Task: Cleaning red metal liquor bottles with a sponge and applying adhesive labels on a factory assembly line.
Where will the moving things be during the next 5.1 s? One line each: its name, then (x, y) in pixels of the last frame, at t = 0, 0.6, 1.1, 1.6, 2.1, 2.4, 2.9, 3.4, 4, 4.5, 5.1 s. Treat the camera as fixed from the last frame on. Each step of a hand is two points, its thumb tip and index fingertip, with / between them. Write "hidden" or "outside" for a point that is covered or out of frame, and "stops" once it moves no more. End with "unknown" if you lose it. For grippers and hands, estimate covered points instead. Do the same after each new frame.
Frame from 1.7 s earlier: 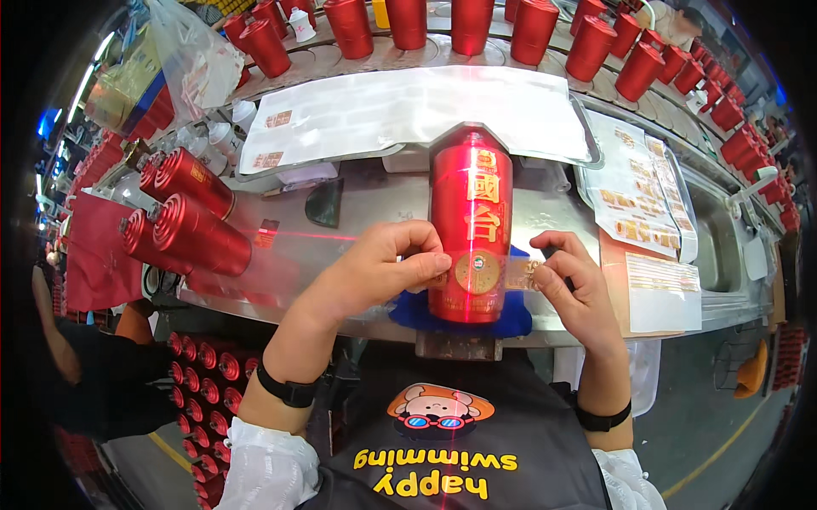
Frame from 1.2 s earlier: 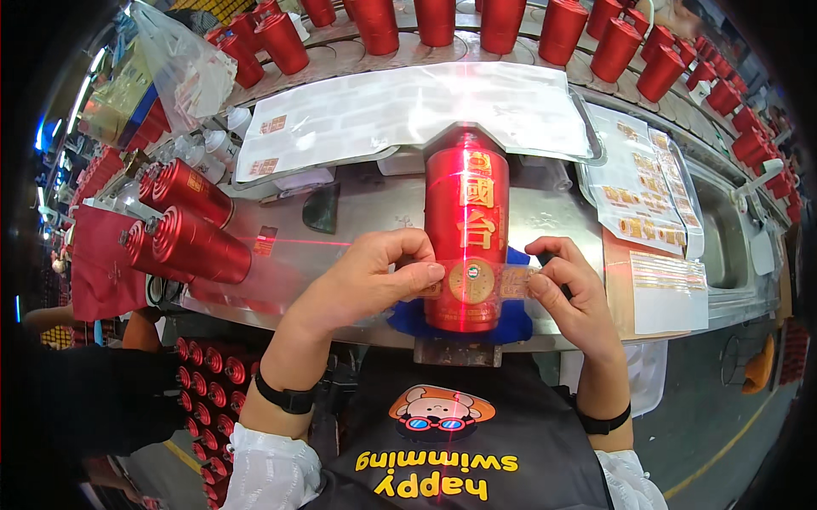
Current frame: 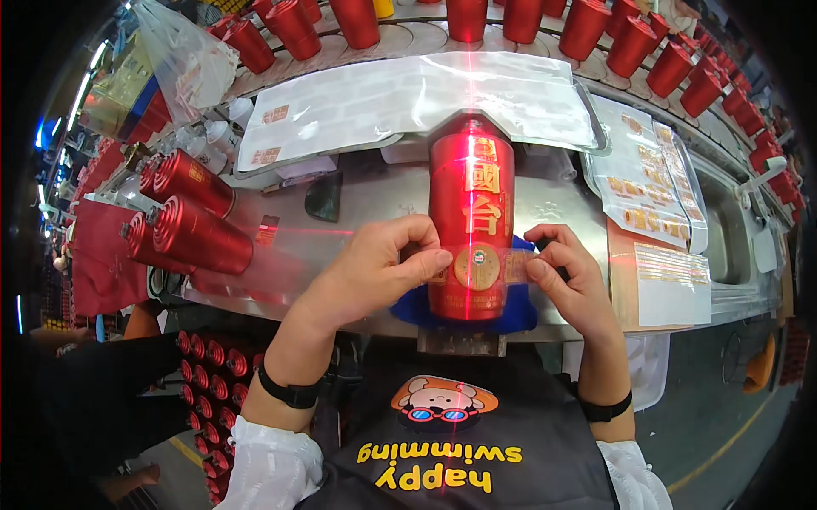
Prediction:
left hand: (448, 257)/(433, 267) (447, 255)/(431, 261) (449, 258)/(431, 263) (439, 256)/(420, 204) (452, 265)/(427, 200) (459, 283)/(425, 204) (476, 281)/(426, 206) (491, 293)/(434, 194) (428, 263)/(425, 210) (450, 276)/(426, 211) (430, 264)/(426, 207)
right hand: (529, 268)/(538, 278) (526, 267)/(535, 273) (528, 270)/(536, 275) (544, 291)/(527, 262) (523, 313)/(495, 290) (525, 293)/(515, 256) (523, 267)/(525, 263) (535, 264)/(540, 267) (510, 315)/(504, 272) (500, 326)/(491, 288) (499, 322)/(490, 284)

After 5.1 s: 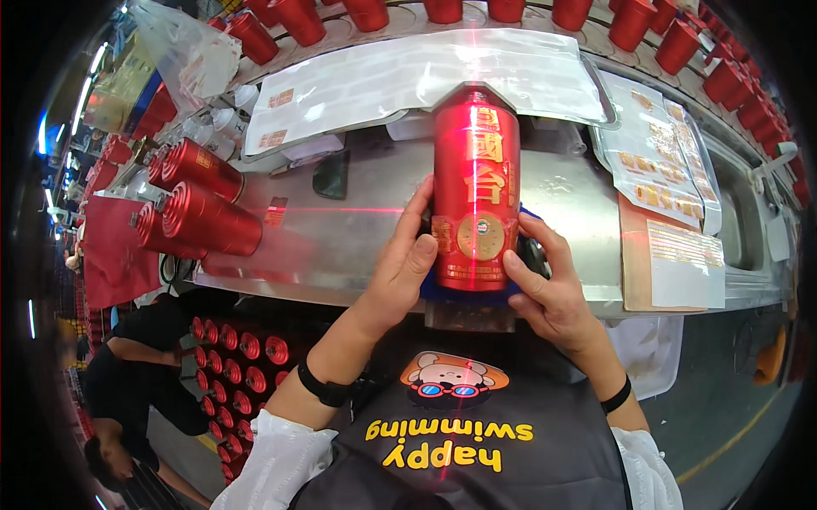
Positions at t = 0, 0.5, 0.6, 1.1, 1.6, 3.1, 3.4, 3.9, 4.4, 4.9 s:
dark green scraper: (532, 258) (542, 266) (543, 268) (553, 278) (547, 277) (553, 279) (552, 277) (546, 283) (546, 253) (546, 253)
left hand: (434, 236)/(431, 181) (432, 241)/(423, 183) (450, 261)/(426, 181) (481, 291)/(502, 259) (474, 289)/(473, 249) (485, 290)/(505, 265) (488, 294)/(508, 260) (488, 290)/(488, 261) (473, 282)/(474, 267) (462, 262)/(436, 214)
right hand: (507, 298)/(497, 257) (520, 291)/(521, 241) (526, 283)/(529, 235) (563, 268)/(556, 236) (550, 266)/(540, 247) (550, 267)/(541, 247) (550, 267)/(540, 245) (542, 270)/(530, 250) (515, 276)/(502, 257) (513, 274)/(506, 264)

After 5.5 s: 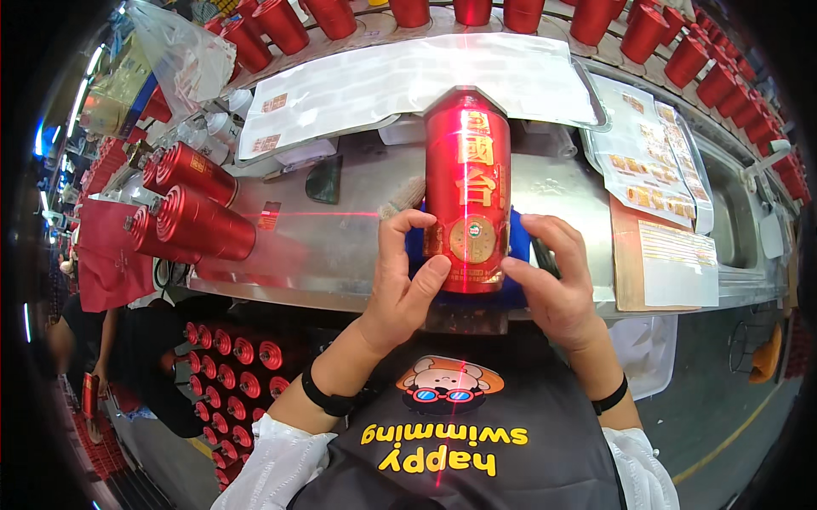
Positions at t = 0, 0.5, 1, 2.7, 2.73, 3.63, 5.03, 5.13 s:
dark green scraper: (544, 256) (544, 256) hidden hidden hidden hidden (525, 262) (527, 260)
left hand: (445, 260)/(429, 219) (424, 251)/(421, 217) (449, 257)/(429, 207) (423, 253)/(416, 190) (429, 251)/(419, 190) (455, 236)/(425, 178) (473, 240)/(440, 140) (471, 237)/(439, 141)
right hand: (516, 276)/(507, 261) (519, 288)/(494, 270) (520, 288)/(507, 260) (485, 270)/(510, 196) (487, 268)/(513, 196) (496, 266)/(518, 198) (524, 256)/(526, 235) (527, 252)/(528, 233)

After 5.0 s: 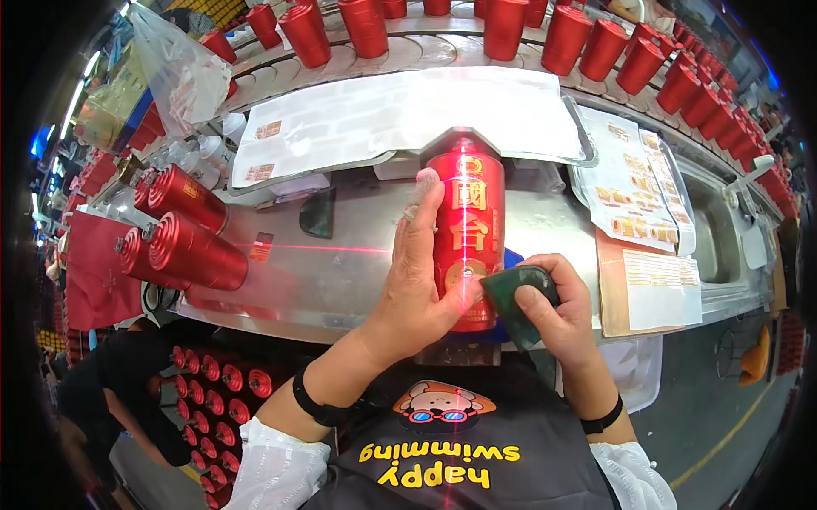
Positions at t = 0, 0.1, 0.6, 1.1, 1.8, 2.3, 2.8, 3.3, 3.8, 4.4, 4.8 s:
dark green scraper: (517, 298) (519, 296) (517, 295) (499, 293) (534, 278) (526, 284) (527, 285) (521, 246) hidden hidden hidden
left hand: (467, 279)/(437, 183) (466, 276)/(436, 184) (470, 272)/(437, 187) (459, 270)/(417, 188) (441, 300)/(417, 218) (440, 256)/(430, 213) (470, 263)/(422, 207) (471, 261)/(420, 203) (436, 259)/(425, 212) (437, 262)/(424, 216) (437, 285)/(420, 227)
right hand: (516, 293)/(518, 272) (518, 289)/(519, 270) (519, 281)/(519, 267) (512, 273)/(514, 251) (529, 269)/(533, 254) (528, 269)/(530, 260) (529, 273)/(531, 262) (516, 261)/(521, 218) (472, 267)/(514, 203) (467, 270)/(514, 204) (491, 258)/(514, 207)

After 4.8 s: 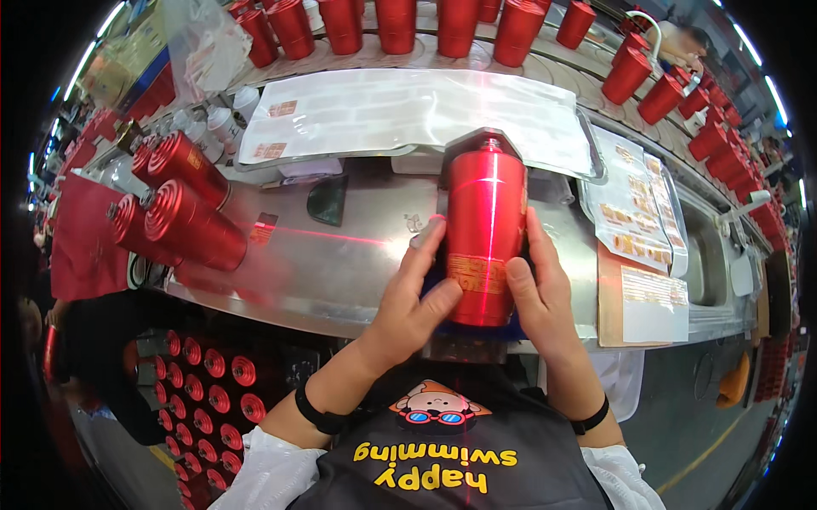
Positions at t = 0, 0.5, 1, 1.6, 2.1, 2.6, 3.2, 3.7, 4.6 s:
gold label strip with round emblem: (484, 274) (486, 274) (490, 275) (489, 277) (505, 270) (478, 276) (474, 276) (475, 276) (506, 277)
dark green scraper: hidden (535, 229) (502, 216) (539, 215) (524, 265) hidden hidden hidden hidden
left hand: (453, 283)/(437, 224) (476, 327)/(445, 240) (479, 328)/(453, 244) (457, 268)/(445, 262) (474, 272)/(468, 266) (449, 264)/(439, 260) (450, 266)/(440, 262) (448, 264)/(438, 261) (472, 284)/(476, 269)
right hand: (508, 262)/(530, 215) (536, 213)/(522, 187) (497, 214)/(470, 202) (539, 211)/(521, 180) (486, 282)/(531, 216) (480, 278)/(526, 216) (478, 275)/(525, 215) (487, 269)/(523, 217) (514, 267)/(511, 233)

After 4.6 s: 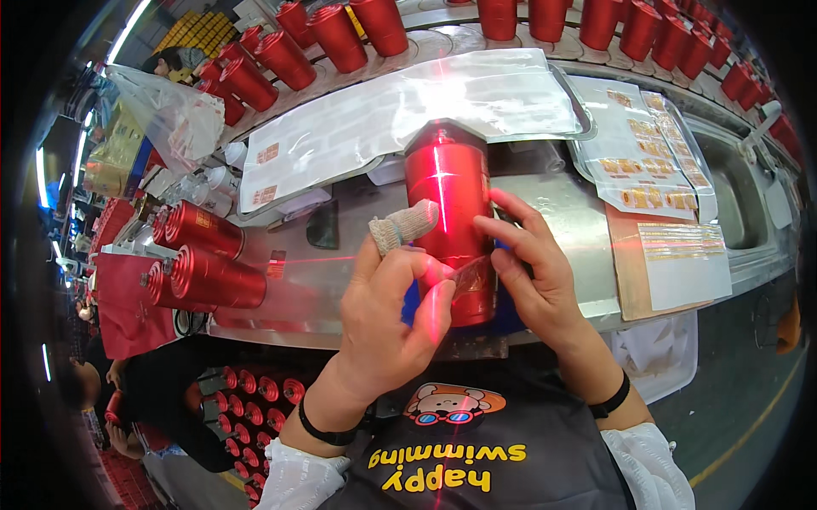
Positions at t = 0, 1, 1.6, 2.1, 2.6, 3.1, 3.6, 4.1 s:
gold label strip with round emblem: (471, 273) (456, 275) (452, 274) (456, 275) (458, 274) (463, 272) stops
left hand: (437, 286)/(434, 272) (414, 271)/(399, 276) (414, 270)/(400, 275) (416, 271)/(403, 276) (421, 270)/(410, 277) (424, 264)/(420, 272) (469, 314)/(434, 255) (454, 320)/(400, 256)
right hand: (493, 256)/(478, 222) (485, 261)/(496, 202) (466, 269)/(493, 198) (488, 254)/(495, 200) (481, 262)/(496, 201) (487, 259)/(501, 197) stops

